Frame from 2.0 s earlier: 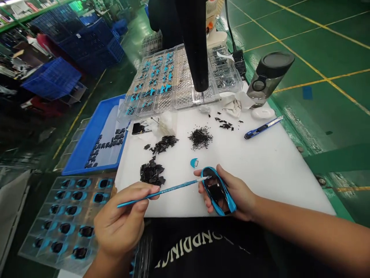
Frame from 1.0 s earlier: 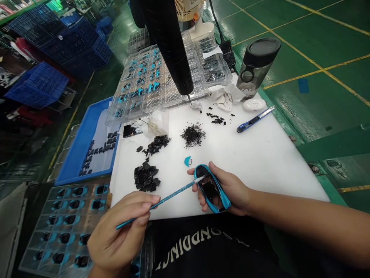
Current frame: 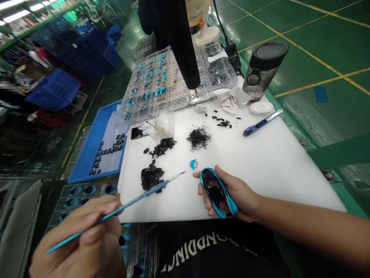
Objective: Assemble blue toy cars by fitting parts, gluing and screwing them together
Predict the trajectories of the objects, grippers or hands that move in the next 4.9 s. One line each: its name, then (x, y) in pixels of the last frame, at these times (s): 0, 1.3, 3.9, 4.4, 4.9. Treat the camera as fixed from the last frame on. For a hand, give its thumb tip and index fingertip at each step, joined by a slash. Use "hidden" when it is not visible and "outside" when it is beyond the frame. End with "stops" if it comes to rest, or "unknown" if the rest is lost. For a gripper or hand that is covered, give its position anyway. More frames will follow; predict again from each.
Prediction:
thin blue glue brush: (123, 208) (140, 195) hidden hidden (154, 204)
left hand: (83, 220)/(82, 217) (110, 200)/(112, 196) unknown
right hand: (213, 166)/(196, 175) (211, 167)/(196, 177) (209, 170)/(203, 190) (209, 169)/(200, 187) (209, 169)/(199, 184)

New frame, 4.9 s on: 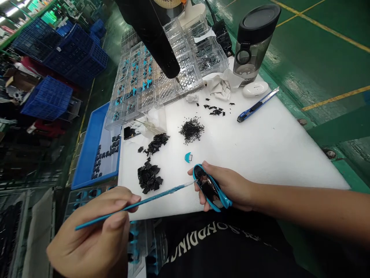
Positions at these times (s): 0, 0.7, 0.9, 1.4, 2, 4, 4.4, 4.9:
blue toy car body: (211, 188) (211, 188) (211, 187) (211, 188) (211, 188) (214, 180) (214, 177) (217, 178)
thin blue glue brush: (139, 204) (152, 195) (150, 197) (150, 197) (148, 198) hidden (123, 136) (123, 136)
left hand: (125, 205)/(122, 204) (138, 195)/(137, 199) (136, 195)/(134, 199) (137, 197)/(134, 200) (138, 198)/(134, 202) unknown
right hand: (201, 161)/(193, 177) (201, 161)/(192, 176) (201, 161)/(193, 176) (201, 161)/(193, 177) (201, 161)/(193, 177) (206, 154)/(193, 160) (211, 151)/(194, 157) (213, 151)/(195, 158)

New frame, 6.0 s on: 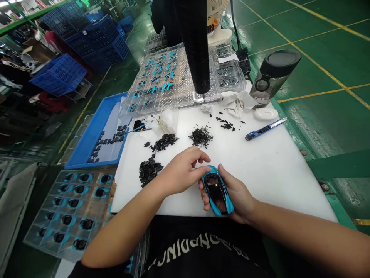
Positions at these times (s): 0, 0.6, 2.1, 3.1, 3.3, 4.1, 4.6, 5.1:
blue toy car body: (217, 191) (218, 192) (219, 190) (217, 192) (218, 193) (216, 203) (200, 188) (198, 185)
small blue car hood piece: (211, 170) (210, 171) (211, 169) (209, 171) (209, 171) (200, 186) (187, 180) hidden
left hand: (209, 166)/(209, 163) (210, 163)/(207, 165) (180, 164)/(183, 166) (200, 183)/(208, 182) (203, 183)/(210, 180) (198, 205)/(208, 166) (190, 196)/(187, 163) (185, 176)/(188, 173)
right hand: (216, 163)/(200, 186) (216, 163)/(200, 188) (216, 162)/(198, 167) (215, 162)/(198, 185) (215, 162)/(206, 196) (214, 163)/(189, 189) (199, 203)/(191, 184) (203, 187)/(196, 181)

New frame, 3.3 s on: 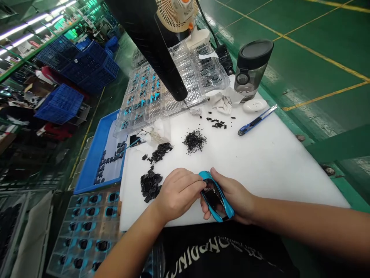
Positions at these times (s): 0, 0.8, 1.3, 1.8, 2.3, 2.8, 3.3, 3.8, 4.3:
blue toy car body: (216, 197) (215, 209) (197, 195) (194, 193) (192, 201) (196, 209) (204, 201) (204, 194) (204, 195)
small blue car hood piece: (205, 175) (193, 195) (176, 191) hidden hidden hidden hidden hidden hidden
black electric screwdriver: (150, 42) (150, 42) (150, 42) (150, 42) (150, 42) (150, 42) (117, 53) (28, 82) (94, 127)
left hand: (200, 188)/(206, 186) (198, 213)/(200, 172) (190, 204)/(181, 171) (180, 185)/(184, 181) (178, 178)/(177, 184) (186, 181)/(182, 188) unknown
right hand: (210, 165)/(204, 202) (208, 166)/(187, 197) (199, 210)/(188, 192) (197, 194)/(192, 188) (190, 179)/(180, 186) (196, 180)/(183, 187) (206, 177)/(197, 181) (205, 174)/(197, 176) (205, 173)/(198, 174)

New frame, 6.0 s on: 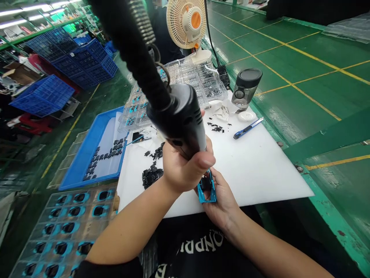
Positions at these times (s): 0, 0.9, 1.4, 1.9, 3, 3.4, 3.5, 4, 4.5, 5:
blue toy car body: (206, 185) (192, 183) (194, 182) (194, 182) (194, 182) (194, 182) (193, 183) (201, 183) (211, 186) (208, 195)
small blue car hood piece: hidden (184, 182) (183, 181) (183, 181) (183, 181) (183, 181) (174, 184) (181, 186) (190, 188) (199, 191)
black electric screwdriver: (182, 125) (135, 105) (170, 123) (158, 126) (160, 125) (186, 74) (187, 51) (191, 89) stops
left hand: (209, 156)/(208, 116) (134, 119)/(163, 100) (178, 127)/(181, 116) (160, 144)/(182, 115) (161, 146)/(188, 114) (176, 105)/(177, 92) (150, 102)/(156, 89) (189, 191)/(182, 166) (197, 186)/(200, 179) (203, 217)/(197, 182)
right hand: (208, 165)/(203, 166) (186, 191)/(188, 191) (196, 176)/(195, 174) (199, 162)/(202, 165) (199, 164)/(204, 165) (202, 177)/(204, 159) (197, 190)/(195, 169) (204, 188)/(198, 184) (212, 190)/(199, 187) (210, 209)/(200, 184)

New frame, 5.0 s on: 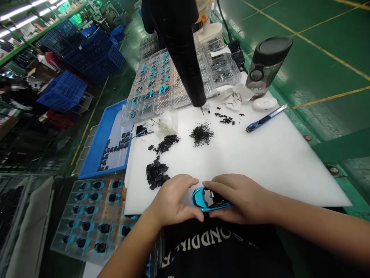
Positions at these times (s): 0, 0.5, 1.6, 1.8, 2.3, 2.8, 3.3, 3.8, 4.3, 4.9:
blue toy car body: (212, 198) (210, 207) (211, 205) (211, 205) (211, 203) (210, 201) (210, 202) (217, 188) (214, 189) (215, 193)
small blue car hood piece: (199, 198) (198, 207) (200, 205) (200, 205) (200, 202) (198, 201) (198, 201) hidden hidden hidden
left hand: (204, 225)/(200, 183) (203, 230)/(197, 201) (213, 225)/(202, 201) (213, 224)/(201, 202) (205, 219)/(200, 197) (195, 197)/(195, 202) (196, 197)/(195, 202) (208, 187)/(207, 177) (205, 190)/(202, 176) (208, 199)/(200, 187)
right hand: (214, 214)/(203, 186) (212, 220)/(199, 192) (212, 221)/(202, 191) (212, 220)/(202, 191) (212, 217)/(204, 186) (213, 215)/(204, 185) (213, 215)/(205, 187) (219, 186)/(210, 192) (218, 195)/(209, 197) (217, 196)/(205, 195)

